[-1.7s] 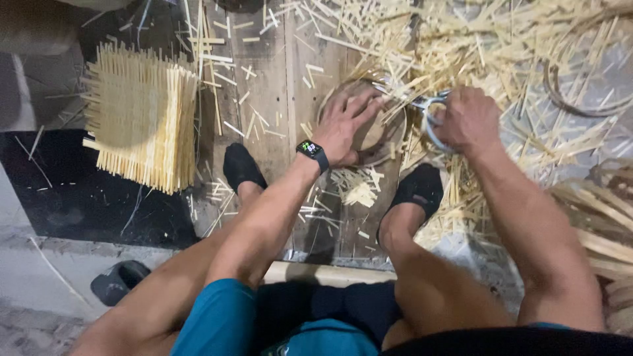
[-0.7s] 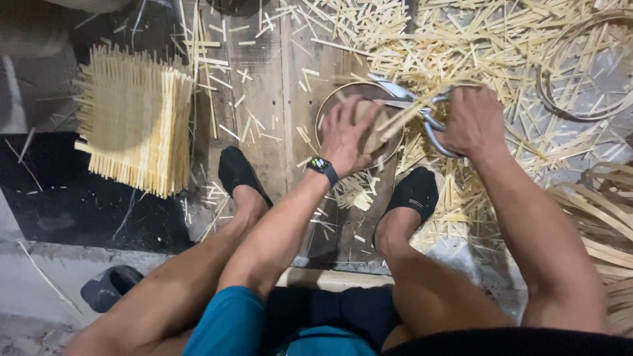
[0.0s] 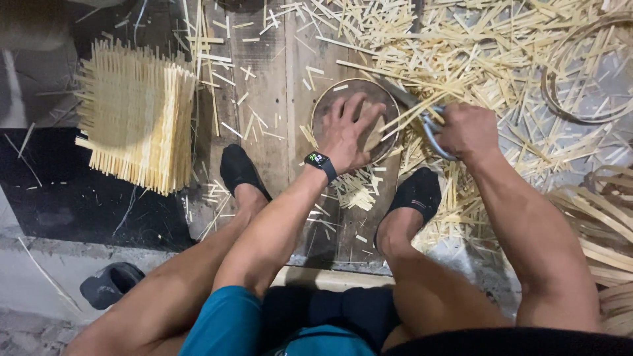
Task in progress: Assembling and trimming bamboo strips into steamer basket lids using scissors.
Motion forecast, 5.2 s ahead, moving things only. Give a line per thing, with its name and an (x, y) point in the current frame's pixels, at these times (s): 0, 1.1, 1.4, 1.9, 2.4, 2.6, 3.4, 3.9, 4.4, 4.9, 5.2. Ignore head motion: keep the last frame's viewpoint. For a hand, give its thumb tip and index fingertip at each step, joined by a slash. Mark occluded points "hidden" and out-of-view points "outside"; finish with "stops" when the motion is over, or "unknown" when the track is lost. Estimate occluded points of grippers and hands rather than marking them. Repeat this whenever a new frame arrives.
large metal scissors: (420, 109) (475, 75) stops
round wooden mold with knob: (356, 121) (374, 133) (378, 135) (365, 115) (383, 127) (427, 135) (429, 146) (396, 131) (365, 113) (341, 132) hidden
round woven bamboo lid: (356, 121) (374, 133) (378, 135) (365, 115) (374, 113) (333, 112) outside outside outside stops
woven bamboo mat: hidden hidden hidden hidden hidden hidden hidden hidden (114, 115) (242, 55) (358, 100)
left hand: (364, 159)/(383, 108) (338, 123)/(335, 120) (342, 123)/(339, 121) (333, 128)/(337, 126) (346, 114)/(350, 109) (294, 92)/(301, 100) outside outside (179, 138)/(147, 122) (276, 126)/(272, 100) (340, 130)/(326, 103)
right hand: (437, 127)/(449, 122) (407, 145)/(407, 155) (414, 144)/(414, 154) (392, 141)/(391, 139) (376, 153)/(407, 130) (447, 160)/(425, 136) (457, 164)/(449, 139) (429, 145)/(417, 124) (412, 122)/(396, 114) (424, 100)/(398, 93) (401, 114)/(409, 109)

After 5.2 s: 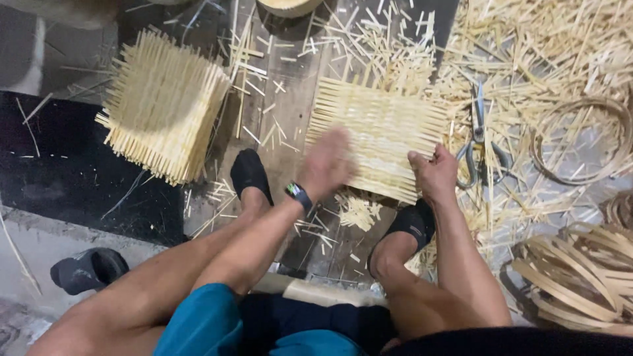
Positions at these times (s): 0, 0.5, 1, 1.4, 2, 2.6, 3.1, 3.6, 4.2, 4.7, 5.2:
woven bamboo mat: (376, 138) (371, 138) (379, 140) (379, 140) (379, 140) (379, 140) (379, 140) (379, 140) (397, 139) (381, 154) (375, 167)
thin bamboo hoop: hidden (584, 131) outside (424, 145) (401, 146) (379, 145) (381, 138) (379, 149) (389, 150) (379, 157) (374, 169)
left hand: (352, 162)/(345, 136) (329, 139)/(324, 132) (326, 104)/(308, 88) (366, 102)/(382, 111) (362, 103)/(366, 123) (342, 130)/(340, 120) (341, 129)/(337, 126) (337, 133)/(333, 128) (396, 100)/(401, 97) (393, 119)/(386, 125) (380, 111)/(370, 110)
right hand: (410, 157)/(417, 154) (516, 152)/(534, 149) (616, 163)/(608, 164) (506, 142)/(479, 139) (469, 138)/(442, 147) (425, 142)/(431, 138) (425, 140)/(431, 141) (421, 150)/(426, 148) (348, 187)/(360, 151) (403, 119)/(408, 106) (453, 106)/(444, 108)

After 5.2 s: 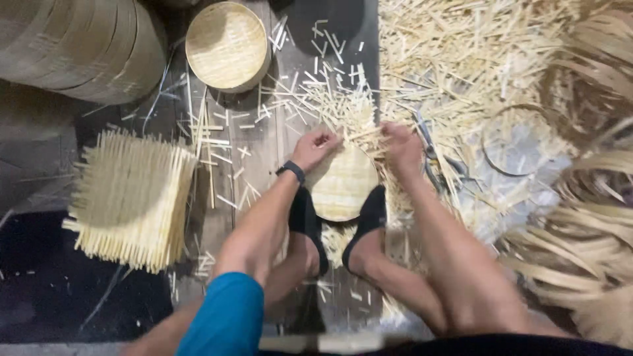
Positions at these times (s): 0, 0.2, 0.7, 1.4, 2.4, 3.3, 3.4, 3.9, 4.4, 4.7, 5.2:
large metal scissors: (431, 153) (431, 153) (431, 153) (438, 157) (400, 159) (391, 155) (391, 156) (400, 158) stops
round wooden mold with knob: hidden hidden (331, 165) (339, 169) (343, 174) (343, 170) (343, 171) (339, 168) (343, 170) stops
woven bamboo mat: (342, 180) (342, 153) (354, 137) (342, 169) (343, 173) (343, 169) (343, 170) (338, 168) (343, 170) stops
thin bamboo hoop: (342, 182) (341, 151) hidden hidden hidden hidden hidden hidden hidden hidden hidden
left hand: (336, 131)/(327, 131) (347, 137)/(341, 116) (328, 184)/(316, 162) (348, 197)/(360, 154) (337, 197)/(353, 156) (359, 190)/(345, 149) (358, 191)/(348, 152) (363, 200)/(351, 155) (359, 197)/(337, 150) (342, 203)/(348, 155) (361, 190)/(338, 147)
right hand: (396, 114)/(389, 117) (488, 130)/(495, 129) (466, 143)/(464, 148) (421, 181)/(438, 173) (405, 169)/(423, 162) (391, 168)/(414, 157) (398, 166)/(415, 160) (406, 169)/(420, 161) (397, 171)/(418, 161) (403, 172)/(422, 161) (399, 168)/(421, 160)

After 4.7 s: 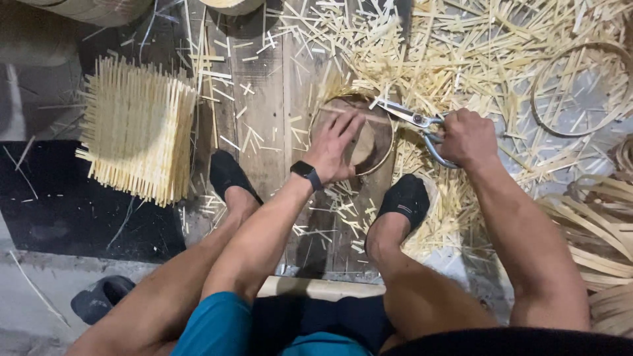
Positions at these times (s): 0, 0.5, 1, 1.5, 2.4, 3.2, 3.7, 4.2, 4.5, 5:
large metal scissors: (420, 121) (419, 118) (410, 118) (422, 126) (461, 179) (470, 75) stops
round wooden mold with knob: (354, 134) (357, 132) (360, 131) (356, 141) (347, 130) (366, 140) (372, 138) (374, 134) (373, 117) (390, 137)
woven bamboo mat: (352, 134) (356, 132) (359, 131) (355, 141) (347, 130) (366, 140) (372, 138) (374, 136) (373, 119) (375, 127)
left hand: (351, 168)/(361, 113) (374, 155)/(349, 104) (367, 160)/(370, 108) (345, 168)/(381, 131) (360, 158)/(374, 124) (383, 102)/(381, 95) (338, 110)/(333, 108) (341, 120)/(335, 118) (345, 138)/(352, 135) (371, 137)/(366, 114)
right hand: (426, 136)/(451, 124) (422, 131)/(450, 122) (429, 129)/(450, 117) (432, 132)/(454, 131) (465, 190)/(478, 191) (404, 140)/(407, 141) (473, 114)/(463, 107) (413, 142)/(412, 148) (394, 144)/(394, 150) (375, 156)/(406, 131)

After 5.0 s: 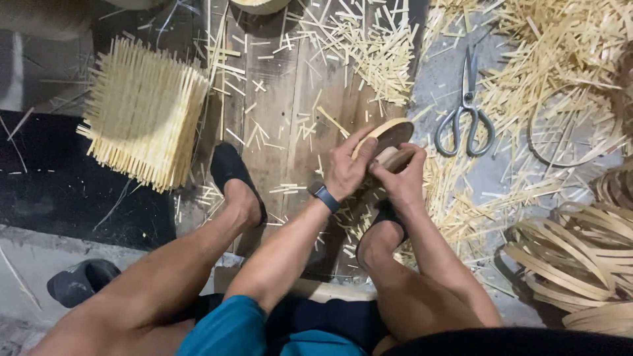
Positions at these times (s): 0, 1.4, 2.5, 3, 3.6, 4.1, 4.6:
round wooden mold with knob: (390, 148) (432, 192) (382, 147) hidden hidden hidden hidden
woven bamboo mat: (378, 135) outside outside stops
woven bamboo mat: hidden hidden (139, 112) (347, 129) (348, 133) (356, 135) (356, 135)
thin bamboo hoop: (577, 126) (577, 126) (577, 126) (577, 126) (590, 119) (526, 155) (409, 221)
left hand: (374, 144)/(370, 123) (253, 9)/outside (158, 123)/(155, 124) (339, 183)/(347, 166) (313, 139)/(307, 129) (411, 153)/(410, 128) (406, 150)/(416, 152)
right hand: (373, 165)/(404, 144) (451, 202)/(444, 177) (404, 166)/(401, 162) (386, 146)/(393, 136) (511, 139)/(526, 134) (483, 163)/(485, 165) (397, 179)/(409, 160)

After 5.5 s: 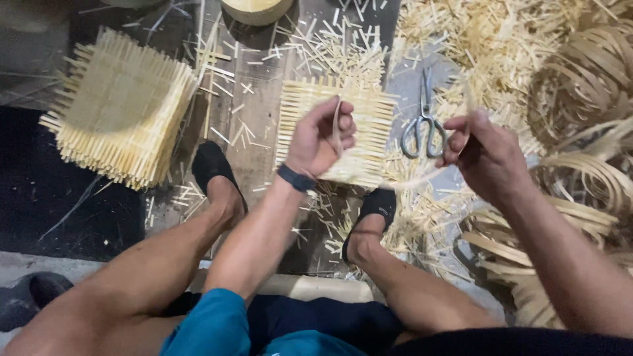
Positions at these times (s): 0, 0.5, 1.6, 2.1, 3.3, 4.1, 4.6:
large metal scissors: (425, 111) (425, 111) (425, 111) (425, 111) (425, 111) (421, 116) (410, 175)
round wooden mold with knob: hidden hidden hidden hidden hidden (311, 147) (334, 150)
woven bamboo mat: (336, 131) (336, 131) (336, 131) (336, 131) (330, 151) (327, 118) (337, 145)
thin bamboo hoop: (404, 138) (344, 127) (324, 138) (327, 140) (331, 151) hidden hidden
left hand: (328, 94)/(344, 106) (294, 83)/(306, 99) (288, 126)/(282, 121) (306, 118)/(300, 108) (332, 92)/(327, 87) (314, 172)/(296, 141) (338, 175)/(345, 125)
right hand: (482, 110)/(450, 126) (398, 129)/(400, 120) (365, 133)/(371, 129) (359, 136)/(369, 132) (383, 98)/(386, 90) (410, 150)/(432, 138) (394, 182)/(404, 185)

